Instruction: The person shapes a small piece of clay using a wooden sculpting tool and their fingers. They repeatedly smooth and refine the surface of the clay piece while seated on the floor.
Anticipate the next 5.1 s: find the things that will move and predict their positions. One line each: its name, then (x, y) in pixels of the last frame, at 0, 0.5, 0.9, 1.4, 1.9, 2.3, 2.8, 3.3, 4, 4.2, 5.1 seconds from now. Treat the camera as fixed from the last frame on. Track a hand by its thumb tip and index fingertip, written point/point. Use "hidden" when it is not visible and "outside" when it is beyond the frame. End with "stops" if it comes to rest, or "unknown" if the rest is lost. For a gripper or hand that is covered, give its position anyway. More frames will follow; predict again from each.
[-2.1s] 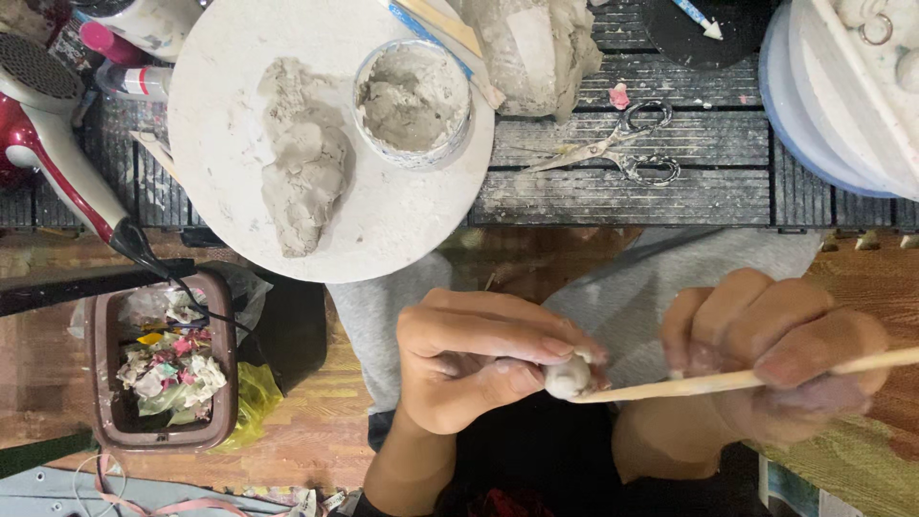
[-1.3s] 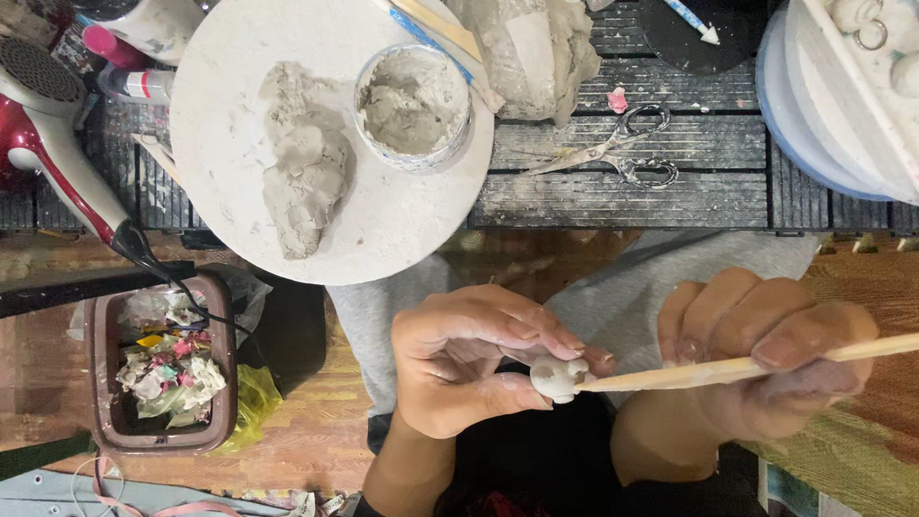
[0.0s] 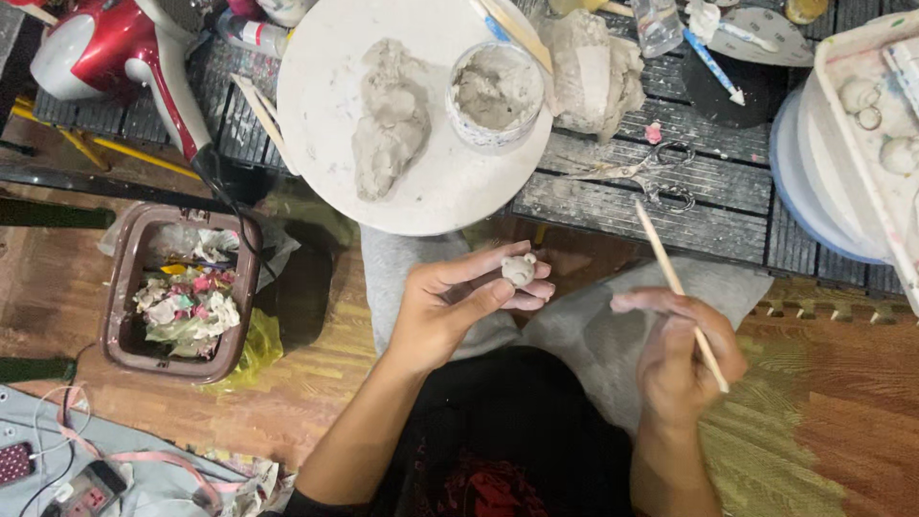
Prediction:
small gray clay figurine: (518, 270) (534, 307) (544, 319) (532, 317) (513, 319) (462, 268) (441, 239) (383, 258) (368, 271) (362, 276) (434, 269)
wooden sculpting knife: (682, 296) (589, 264) (590, 272) (580, 271) (572, 267) (522, 227) (488, 198) (477, 176) stops
left hand: (506, 288)/(523, 245) (515, 325)/(532, 286) (520, 328)/(548, 302) (511, 319)/(531, 294) (490, 324)/(509, 291) (448, 281)/(463, 249) (424, 246)/(443, 221) (366, 259)/(392, 234) (345, 277)/(377, 251) (338, 285)/(375, 263) (431, 288)/(439, 250)
right hand: (674, 321)/(660, 304) (531, 344)/(572, 294) (542, 347)/(581, 303) (533, 342)/(564, 299) (555, 336)/(558, 300) (519, 242)/(527, 223) (467, 213)/(463, 188) (448, 204)/(436, 172) (383, 197)/(375, 178) (382, 191)/(381, 176) (471, 261)/(486, 235)

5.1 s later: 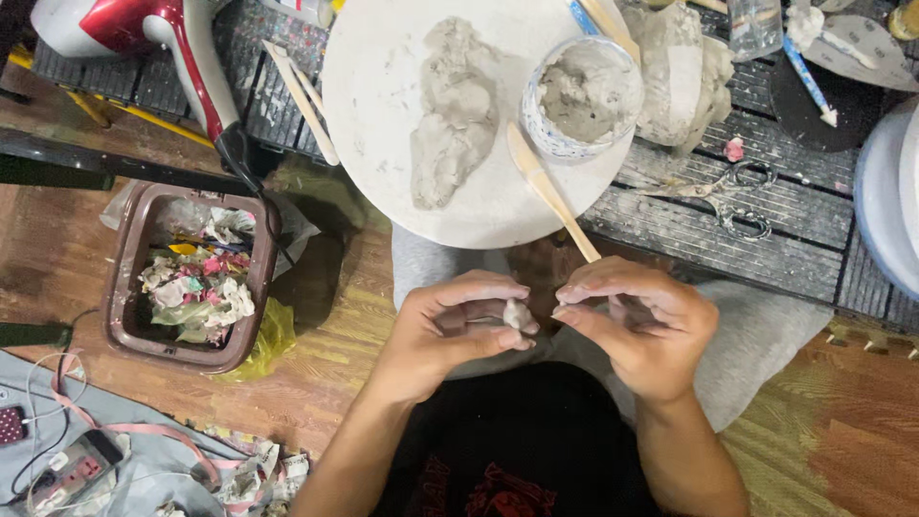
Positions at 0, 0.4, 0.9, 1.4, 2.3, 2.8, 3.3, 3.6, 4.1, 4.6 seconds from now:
small gray clay figurine: (517, 316) (537, 333) (548, 340) (541, 338) (529, 335) (544, 340) (544, 341) hidden hidden hidden
left hand: (513, 339)/(524, 293) (530, 339)/(545, 322) (544, 343)/(553, 329) (544, 348)/(550, 333) (528, 313)/(556, 306) (544, 339)/(560, 338) (549, 349)/(557, 338) (547, 355)/(554, 340) (536, 364)/(541, 353) (540, 359)/(548, 349)
right hand: (564, 312)/(590, 287) (561, 336)/(578, 312) (559, 348)/(576, 327) (556, 355)/(565, 337) (571, 347)/(578, 334) (563, 350)/(570, 334) (560, 353)/(570, 340) (556, 361)/(565, 345) (549, 372)/(564, 360) (552, 368)/(566, 355)

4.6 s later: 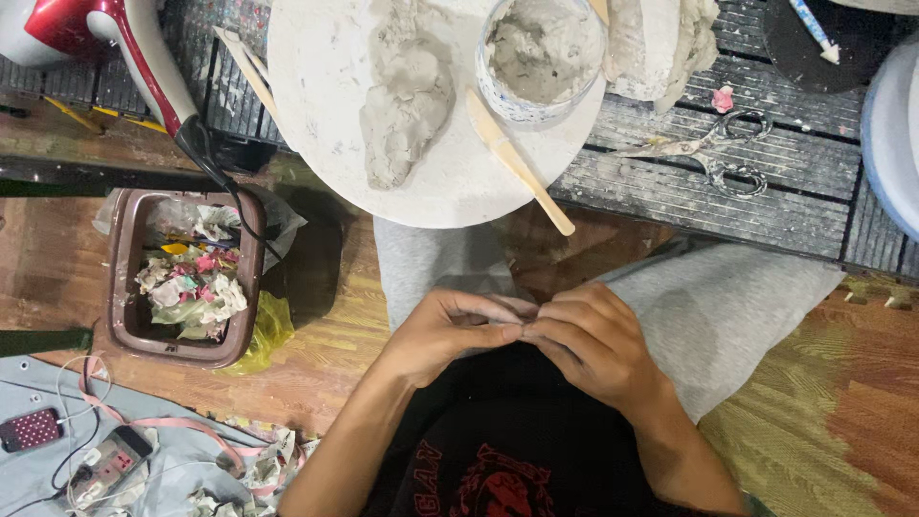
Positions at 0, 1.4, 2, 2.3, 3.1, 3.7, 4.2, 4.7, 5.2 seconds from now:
small gray clay figurine: hidden hidden hidden hidden (627, 348) (637, 374) (648, 384) (629, 395) (610, 379)
left hand: (511, 332)/(519, 322) (495, 302)/(506, 302) (493, 303)/(505, 303) (534, 320)/(544, 318) (558, 345)/(575, 340) (635, 408)/(637, 381) (638, 414)/(653, 392) (619, 412)/(635, 347) (606, 401)/(627, 357)
right hand: (521, 340)/(532, 326) (507, 122)/(523, 103) (533, 329)/(556, 286) (540, 350)/(546, 310) (631, 374)/(625, 334) (646, 407)/(631, 359) (648, 415)/(635, 367) (623, 423)/(625, 379) (621, 406)/(616, 366)

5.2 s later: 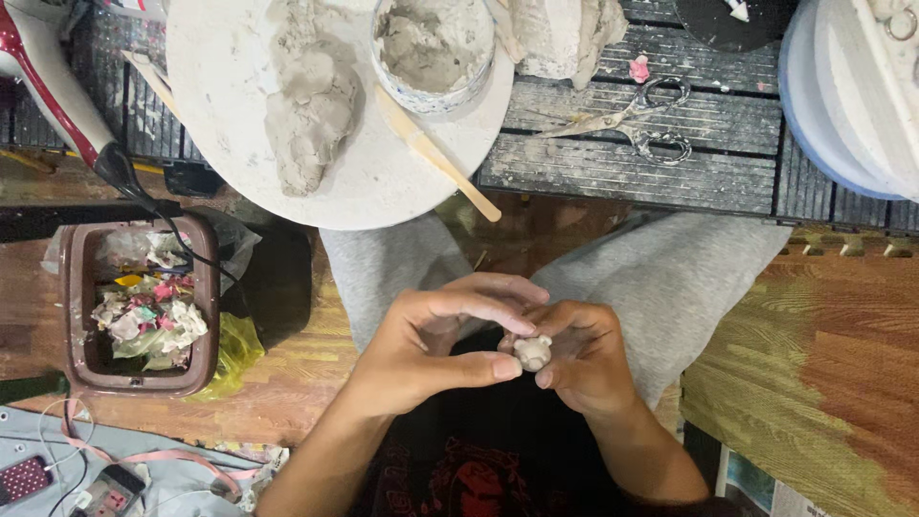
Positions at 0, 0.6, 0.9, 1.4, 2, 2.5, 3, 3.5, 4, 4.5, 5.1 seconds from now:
small gray clay figurine: (533, 352) (535, 349) (533, 355) (517, 348) (420, 290) (421, 318) (442, 353) (459, 368) stops
wooden sculpting knife: (437, 155) (437, 155) (437, 155) (437, 155) (437, 155) (508, 154) (669, 307) (634, 356) (636, 352) (637, 352) (648, 354)
left hand: (512, 372)/(526, 326) (515, 377)/(522, 344) (510, 379)/(516, 359) (516, 381)/(520, 321) (418, 314)/(412, 263) (410, 343)/(421, 292) (429, 375)/(450, 327) (445, 396)/(459, 341) stops
right hand: (544, 376)/(537, 338) (543, 376)/(538, 338) (538, 383)/(532, 344) (536, 365)/(513, 333) (441, 223)/(474, 146) (499, 158)/(501, 142) (698, 287)/(667, 273) (693, 338)/(644, 338) (692, 330)/(646, 331) (687, 330)/(646, 333) (699, 329)/(659, 333)

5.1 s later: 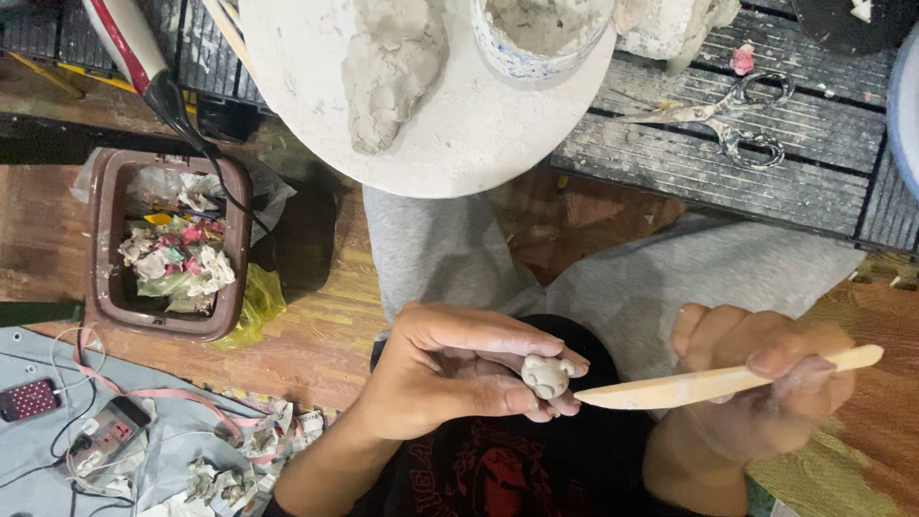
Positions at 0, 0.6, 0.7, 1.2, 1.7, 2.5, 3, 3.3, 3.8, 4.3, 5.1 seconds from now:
small gray clay figurine: (547, 375) (553, 380) (555, 380) (559, 387) (564, 408) (567, 437) (563, 437) (570, 428) (568, 426) (567, 423) (578, 422)
wooden sculpting knife: (728, 379) (725, 380) (726, 387) (722, 398) (732, 409) (721, 413) (751, 403) (745, 422) (728, 412) (726, 409) (736, 396)
left hand: (521, 397)/(552, 345) (528, 396)/(566, 345) (529, 397)/(568, 346) (536, 407)/(567, 358) (541, 417)/(582, 380) (552, 437)/(594, 412) (549, 437)/(590, 416) (553, 436)/(588, 410) (555, 436)/(588, 403) (550, 432)/(584, 402) (561, 451)/(592, 386)
right hand: (812, 366)/(758, 362) (819, 375)/(758, 366) (825, 380)/(756, 371) (823, 393)/(757, 377) (820, 403)/(763, 391) (789, 386)/(740, 395) (826, 388)/(764, 384) (872, 420)/(767, 394) (855, 418)/(751, 383) (824, 406)/(744, 378) (826, 397)/(762, 373)

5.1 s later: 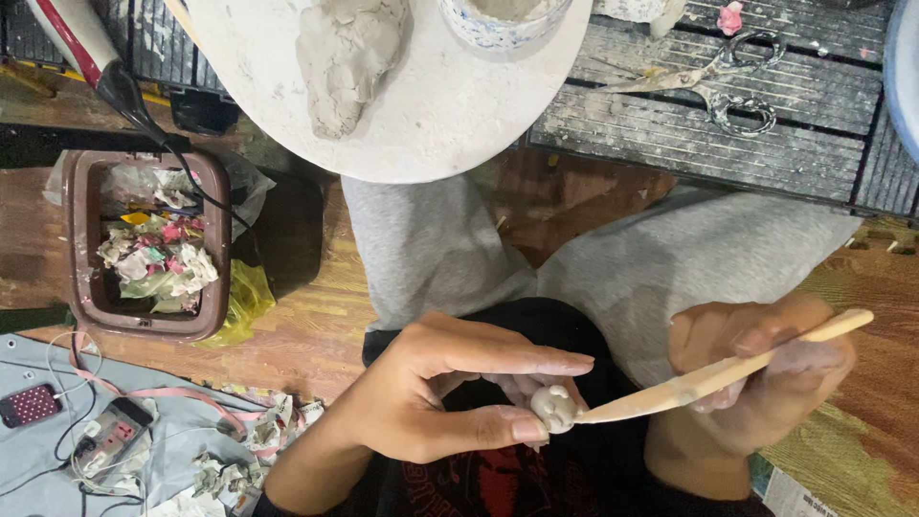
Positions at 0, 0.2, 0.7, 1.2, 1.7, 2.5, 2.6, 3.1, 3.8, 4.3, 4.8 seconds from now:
small gray clay figurine: (554, 408) (555, 404) (548, 398) (548, 398) (551, 403) (560, 397) stops
wooden sculpting knife: (724, 372) (745, 382) (713, 395) (713, 394) (710, 399) (719, 395) (720, 398) (708, 393) stops
left hand: (537, 439)/(569, 370) (530, 435)/(564, 370) (525, 425)/(561, 363) (529, 427)/(562, 365) (527, 428)/(549, 375) (550, 431)/(559, 370) (550, 432)/(562, 370) (547, 429)/(560, 369) (548, 427)/(559, 363) (548, 425)/(554, 368) (546, 429)/(555, 373)
right hand: (815, 370)/(750, 347) (849, 364)/(770, 361) (791, 375)/(746, 369) (784, 377)/(747, 372) (784, 389)/(741, 380) (807, 396)/(754, 378) (807, 395)/(751, 379) (788, 392)/(741, 378) (800, 388)/(750, 378) (792, 392)/(736, 376) (795, 383)/(735, 370)

